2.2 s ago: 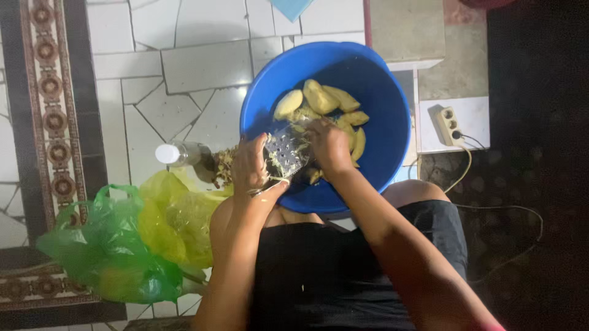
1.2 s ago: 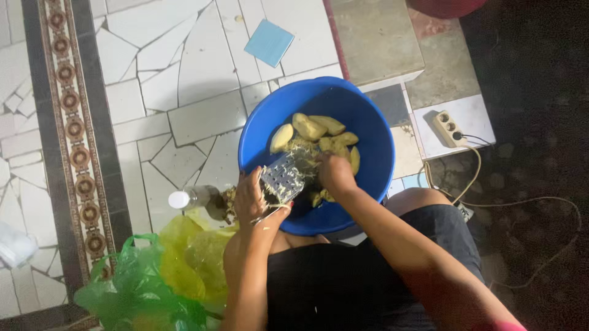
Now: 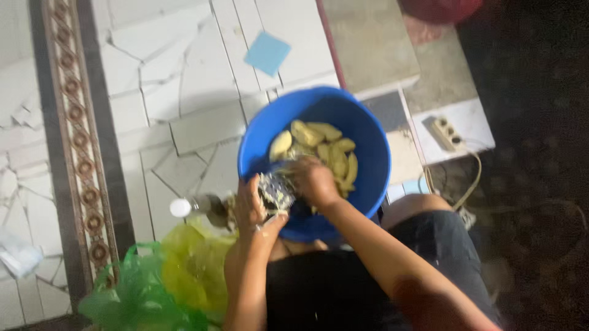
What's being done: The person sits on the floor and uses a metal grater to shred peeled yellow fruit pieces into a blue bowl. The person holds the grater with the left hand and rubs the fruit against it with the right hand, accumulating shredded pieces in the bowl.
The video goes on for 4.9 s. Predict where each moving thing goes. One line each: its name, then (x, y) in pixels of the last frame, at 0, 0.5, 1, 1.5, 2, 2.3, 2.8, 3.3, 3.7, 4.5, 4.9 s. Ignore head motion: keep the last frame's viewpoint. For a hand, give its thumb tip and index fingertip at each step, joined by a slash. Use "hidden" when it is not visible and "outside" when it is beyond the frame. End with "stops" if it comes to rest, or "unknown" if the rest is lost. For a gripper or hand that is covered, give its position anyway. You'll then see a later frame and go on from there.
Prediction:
metal box grater: (279, 188) (282, 188) (282, 186) (282, 188) (276, 192) (281, 190) (277, 193) (276, 198) stops
right hand: (297, 175)/(293, 170) (302, 171)/(293, 168) (305, 168)/(301, 166) (302, 173)/(296, 170) (301, 195)/(287, 185) (294, 173)/(290, 166) (290, 185)/(284, 180) (288, 184)/(282, 182) (291, 182)/(285, 179) (284, 182)/(281, 180) (289, 180)/(283, 178)

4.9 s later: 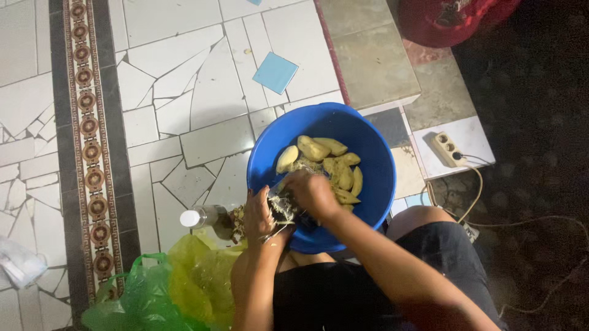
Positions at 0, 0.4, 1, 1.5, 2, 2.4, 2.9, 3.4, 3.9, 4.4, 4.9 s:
metal box grater: (283, 200) (288, 195) (286, 188) (283, 179) (285, 173) (284, 179) (288, 185) (288, 189) (290, 195) (287, 194) (293, 184)
left hand: (293, 207)/(266, 183) (292, 215)/(267, 180) (293, 208)/(267, 172) (288, 204)/(264, 164) (289, 203)/(262, 168) (288, 204)/(261, 171) (288, 211)/(266, 176) (297, 209)/(273, 174) (297, 222)/(271, 179) (292, 222)/(268, 185) (293, 222)/(263, 185)
right hand: (294, 181)/(288, 179) (302, 171)/(296, 168) (305, 173)/(300, 164) (308, 168)/(302, 161) (307, 172)/(299, 166) (308, 169)/(303, 166) (312, 174)/(309, 168) (304, 183)/(300, 176) (306, 187)/(306, 184) (305, 203)/(301, 197) (307, 201)/(297, 192)

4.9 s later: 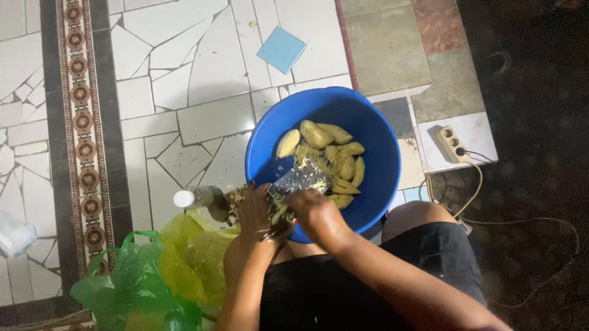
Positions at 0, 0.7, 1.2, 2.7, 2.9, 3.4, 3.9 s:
metal box grater: (294, 187) (287, 199) (292, 193) (291, 185) (291, 186) (293, 185) (287, 191)
left hand: (292, 225)/(263, 186) (291, 214)/(265, 187) (289, 218)/(264, 187) (289, 218)/(260, 185) (286, 210)/(260, 184) (291, 213)/(261, 184) (285, 205)/(259, 182)
right hand: (308, 204)/(298, 195) (315, 198)/(309, 191) (303, 197)/(295, 192) (292, 192)/(282, 188) (296, 202)/(283, 194) (293, 198)/(284, 191) (300, 191)/(291, 181)

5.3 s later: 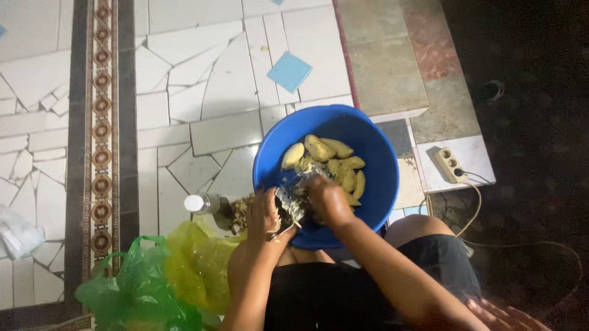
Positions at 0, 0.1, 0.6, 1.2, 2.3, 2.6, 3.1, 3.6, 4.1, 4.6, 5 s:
metal box grater: (294, 194) (294, 195) (293, 198) (294, 197) (296, 198) (296, 195) (294, 196) (300, 190) (309, 179) (301, 177) (296, 175)
left hand: (296, 223)/(272, 189) (295, 223)/(271, 188) (294, 223)/(271, 190) (295, 223)/(270, 189) (302, 226)/(272, 191) (299, 223)/(271, 190) (296, 218)/(272, 187) (298, 215)/(264, 178) (325, 208)/(315, 183) (325, 197)/(333, 177) (324, 196)/(330, 176)
right hand: (313, 191)/(308, 188) (313, 188)/(308, 185) (311, 195)/(305, 190) (315, 190)/(307, 187) (309, 200)/(296, 197) (311, 199)/(300, 192) (322, 190)/(312, 183) (337, 193)/(332, 186) (350, 188)/(343, 180) (354, 192)/(347, 186) (344, 195)/(339, 190)

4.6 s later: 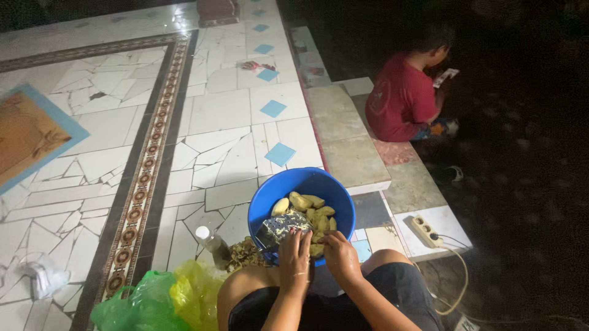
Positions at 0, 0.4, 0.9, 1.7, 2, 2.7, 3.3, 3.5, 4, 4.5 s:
metal box grater: (283, 231) (279, 229) (272, 231) (272, 233) (272, 230) (272, 217) (272, 223) (277, 223) (276, 229) (275, 232)
peeled yellow fruit piece: (322, 222) (322, 222) (322, 222) (308, 211) (304, 212) (280, 213) (284, 210) (283, 204) (280, 206) (271, 198)
left hand: (304, 250)/(308, 230) (303, 249)/(306, 230) (302, 250)/(299, 225) (303, 249)/(301, 229) (303, 246)/(300, 227) (280, 243)/(276, 226) (268, 228)/(242, 217) (278, 230)/(262, 214) (279, 231)/(260, 213) (270, 239)/(257, 223)
right hand: (328, 245)/(322, 240) (322, 250)/(318, 246) (320, 244)/(321, 242) (321, 235)/(318, 223) (315, 238)/(317, 219) (289, 237)/(287, 228) (295, 237)/(292, 222) (294, 236)/(292, 221) (293, 235)/(290, 224) (282, 222)/(284, 221)

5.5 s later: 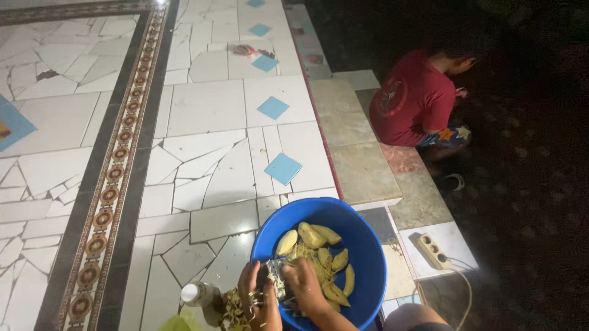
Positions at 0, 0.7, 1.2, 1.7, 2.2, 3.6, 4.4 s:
metal box grater: (279, 278) (277, 280) (277, 284) (275, 288) (282, 278) (279, 296) (280, 287)
left hand: (268, 283)/(256, 264) (268, 294)/(257, 267) (269, 300)/(256, 275) (271, 305)/(257, 274) (266, 290)/(255, 274) (269, 312)/(256, 284) (263, 293)/(250, 272)
right hand: (288, 271)/(292, 266) (289, 260)/(295, 258) (295, 266)/(299, 273) (285, 273)/(290, 272) (276, 287)/(277, 282) (290, 270)/(293, 267) (299, 273)/(293, 264)

